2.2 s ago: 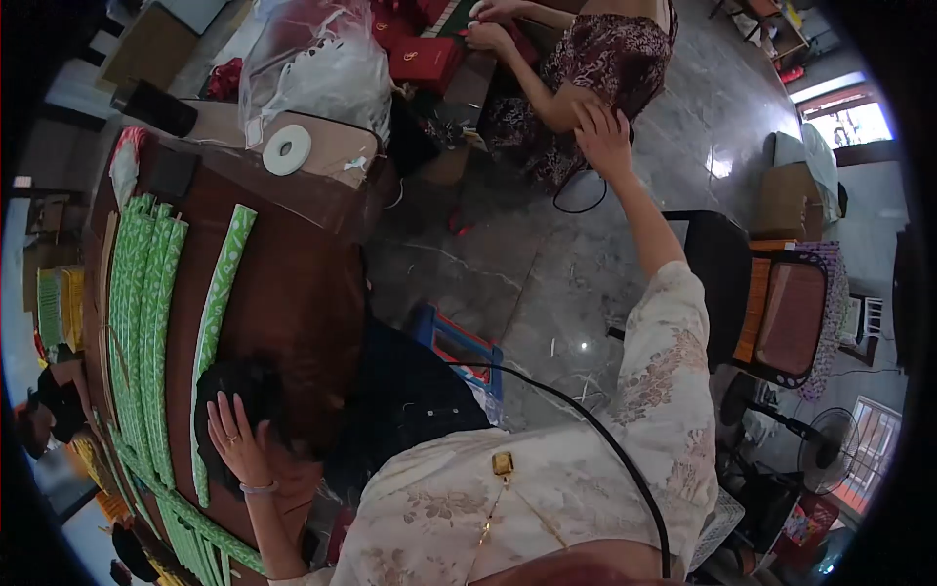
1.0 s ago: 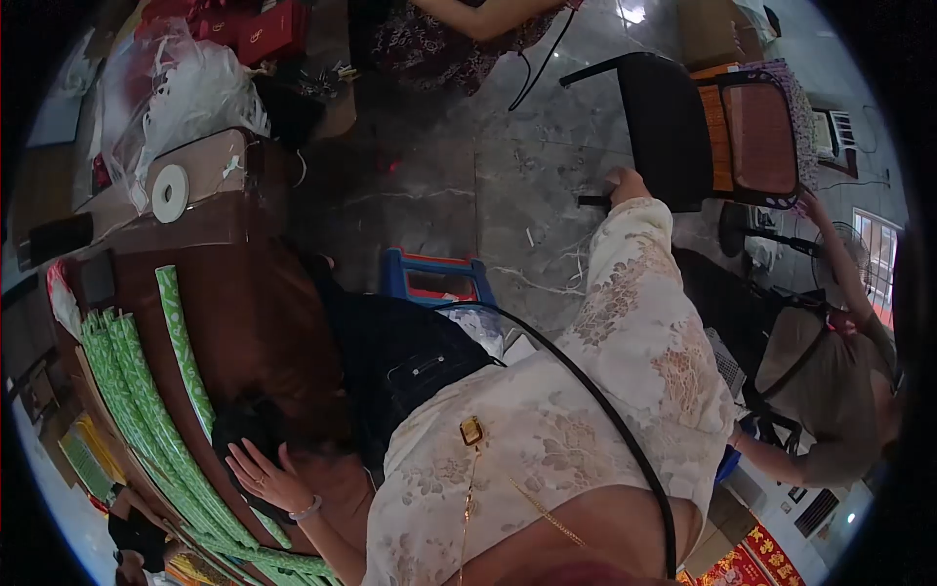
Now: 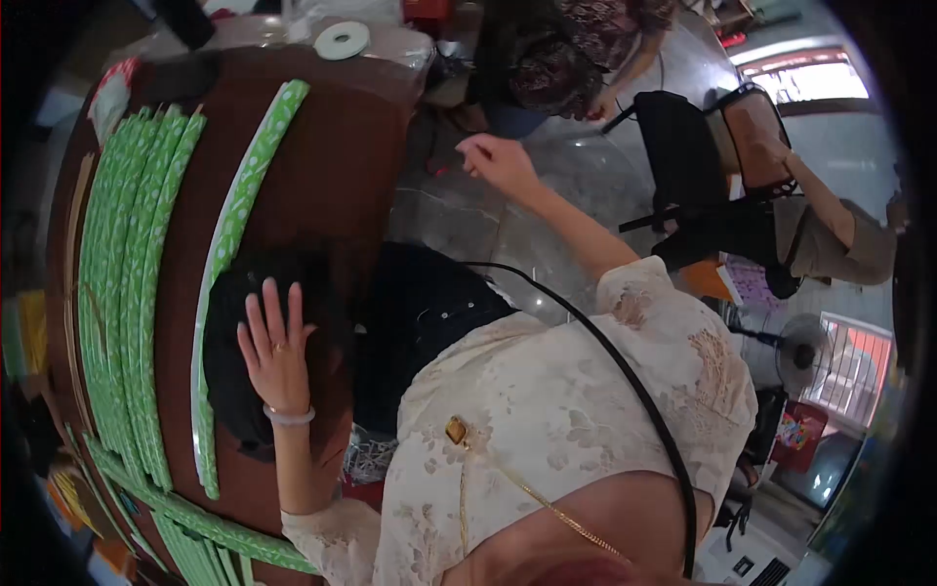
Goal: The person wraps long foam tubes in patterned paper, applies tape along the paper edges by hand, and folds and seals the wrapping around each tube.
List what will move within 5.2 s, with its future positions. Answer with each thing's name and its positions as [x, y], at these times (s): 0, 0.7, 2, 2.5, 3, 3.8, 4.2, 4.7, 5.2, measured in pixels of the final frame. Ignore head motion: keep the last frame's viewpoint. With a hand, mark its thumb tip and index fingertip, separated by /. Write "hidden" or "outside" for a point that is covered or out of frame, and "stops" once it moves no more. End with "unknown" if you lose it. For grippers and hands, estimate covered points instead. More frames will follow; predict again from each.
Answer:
partly wrapped green tube with white paper flap: [220, 256] [220, 256] [224, 339] [222, 336] [225, 342] [237, 288] [246, 235] [245, 242] [242, 280]
left hand: [304, 321]/[291, 285] [247, 461]/[226, 464] [194, 482]/[189, 477] [196, 478]/[192, 472] [198, 482]/[190, 476] [205, 474]/[198, 475] [186, 449]/[182, 447] [189, 449]/[185, 447] [204, 471]/[199, 471]
right hand: [464, 154]/[461, 156] [278, 243]/[265, 242] [188, 367]/[189, 359] [180, 459]/[177, 452] [196, 473]/[193, 466] [203, 474]/[195, 458] [165, 413]/[163, 399] [176, 378]/[175, 363] [199, 477]/[195, 466]

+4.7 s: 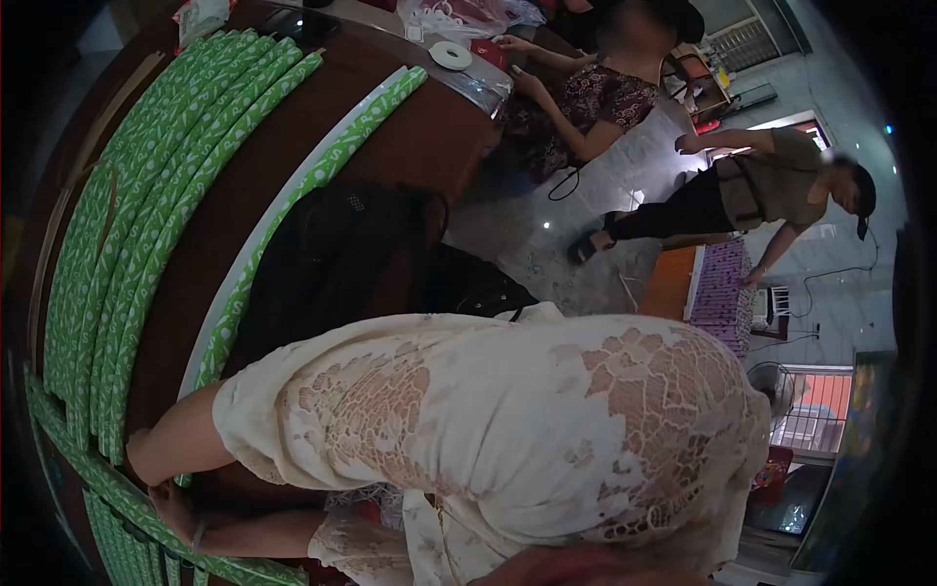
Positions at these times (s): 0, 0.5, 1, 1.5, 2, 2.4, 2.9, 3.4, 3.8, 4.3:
partly wrapped green tube with white paper flap: [274, 220] [257, 265] [218, 354] [216, 348] [215, 329] [214, 304] [229, 265] stops
white tape backing strip: hidden hidden hidden hidden [167, 417] [176, 338] [260, 194] [262, 186] stops
left hand: [157, 440]/[151, 438] [173, 471]/[164, 471] [174, 472]/[162, 474] [173, 473]/[161, 474] [175, 474]/[164, 476] [176, 473]/[166, 476] [175, 474]/[166, 476] outside outside outside/[206, 581]
right hand: [173, 333]/[174, 317] [168, 476]/[162, 462] [170, 463]/[167, 448] [170, 461]/[167, 446] [161, 448]/[159, 432] [171, 296]/[174, 288] [350, 61]/[358, 58] [385, 77]/[375, 64] [392, 89]/[381, 75] [306, 209]/[288, 205]

